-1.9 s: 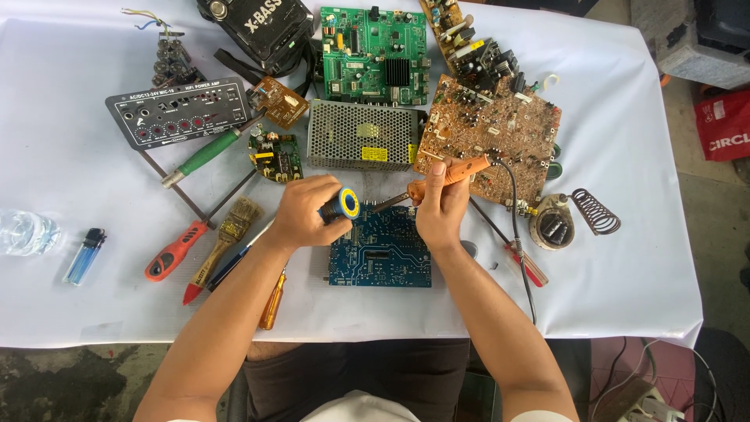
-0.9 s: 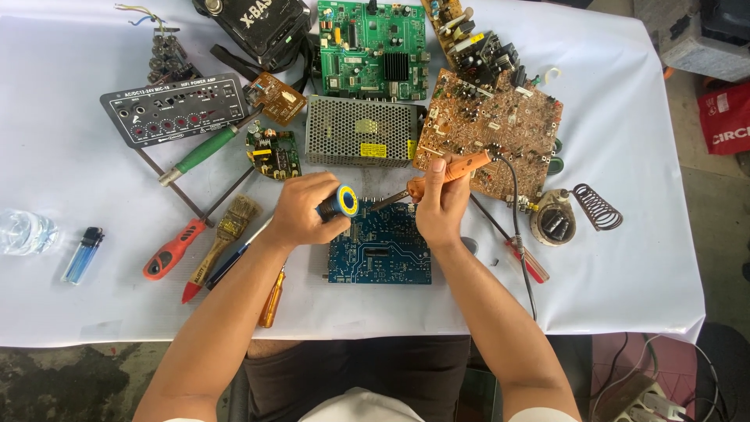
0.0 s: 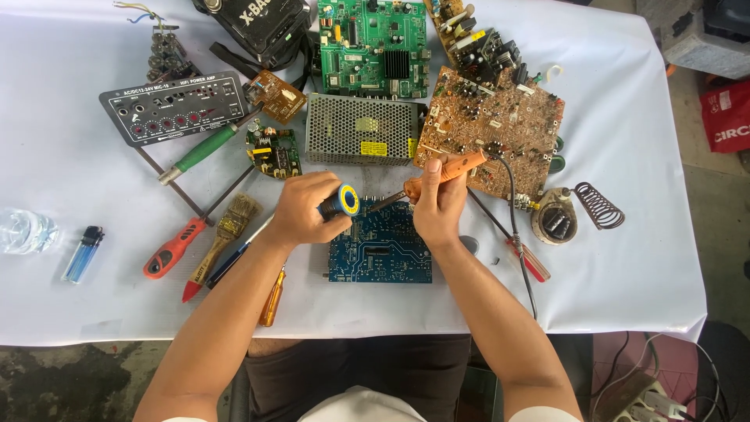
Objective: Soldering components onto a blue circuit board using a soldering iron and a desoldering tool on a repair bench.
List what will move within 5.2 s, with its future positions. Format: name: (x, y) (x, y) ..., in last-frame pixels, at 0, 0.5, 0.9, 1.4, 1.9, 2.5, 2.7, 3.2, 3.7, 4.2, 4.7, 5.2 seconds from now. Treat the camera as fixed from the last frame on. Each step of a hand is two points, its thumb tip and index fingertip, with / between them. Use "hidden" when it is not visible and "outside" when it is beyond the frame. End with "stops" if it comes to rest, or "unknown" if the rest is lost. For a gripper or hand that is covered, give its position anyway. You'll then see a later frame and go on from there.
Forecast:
orange soldering iron: (432, 178) (432, 179) (432, 178) (432, 179) (432, 178) (431, 179) (428, 178) (431, 179) (450, 173) (449, 172) (447, 172) (443, 173)
right hand: (437, 165)/(430, 166) (440, 166)/(431, 167) (440, 165)/(431, 166) (438, 166)/(429, 167) (440, 166)/(431, 168) (439, 167)/(429, 169) (440, 165)/(431, 169) (436, 166)/(427, 170) (456, 158)/(446, 158) (454, 157)/(445, 158) (451, 157)/(442, 161) (445, 160)/(435, 162)

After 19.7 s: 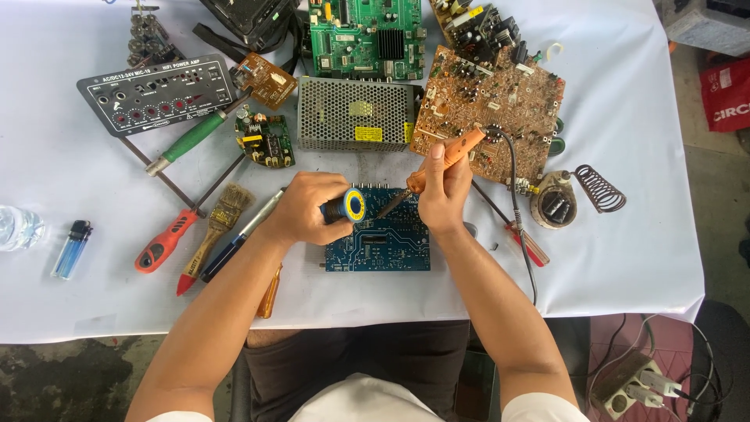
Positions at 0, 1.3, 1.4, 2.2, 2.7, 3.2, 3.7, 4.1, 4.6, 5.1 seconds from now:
orange soldering iron: (435, 166) (426, 172) stops
left hand: (354, 220)/(342, 215) (343, 215)/(327, 211) (343, 214)/(327, 210) (342, 218)/(330, 213) stops
right hand: (440, 151)/(428, 151) (436, 155)/(424, 160) (436, 155)/(424, 159) (436, 157)/(421, 160) stops

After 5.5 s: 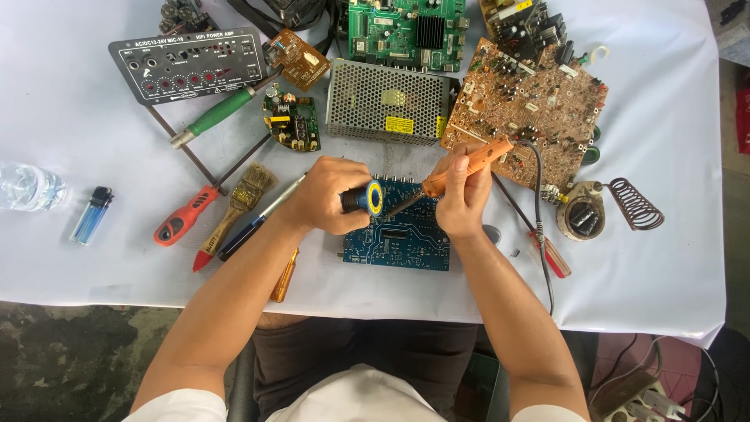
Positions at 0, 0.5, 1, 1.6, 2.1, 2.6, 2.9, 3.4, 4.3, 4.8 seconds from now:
blue and yellow solder wire spool: (363, 198) (362, 197) (361, 197) (362, 196) (361, 197) (363, 198) (364, 198) (362, 198) (352, 186) (353, 187)
left hand: (367, 214)/(364, 205) (365, 212)/(360, 204) (365, 212)/(360, 205) (366, 212)/(359, 205) (366, 211)/(360, 204) (366, 213)/(363, 206) (366, 215)/(364, 204) (366, 212)/(362, 204) (360, 198)/(346, 193) (360, 201)/(347, 194)

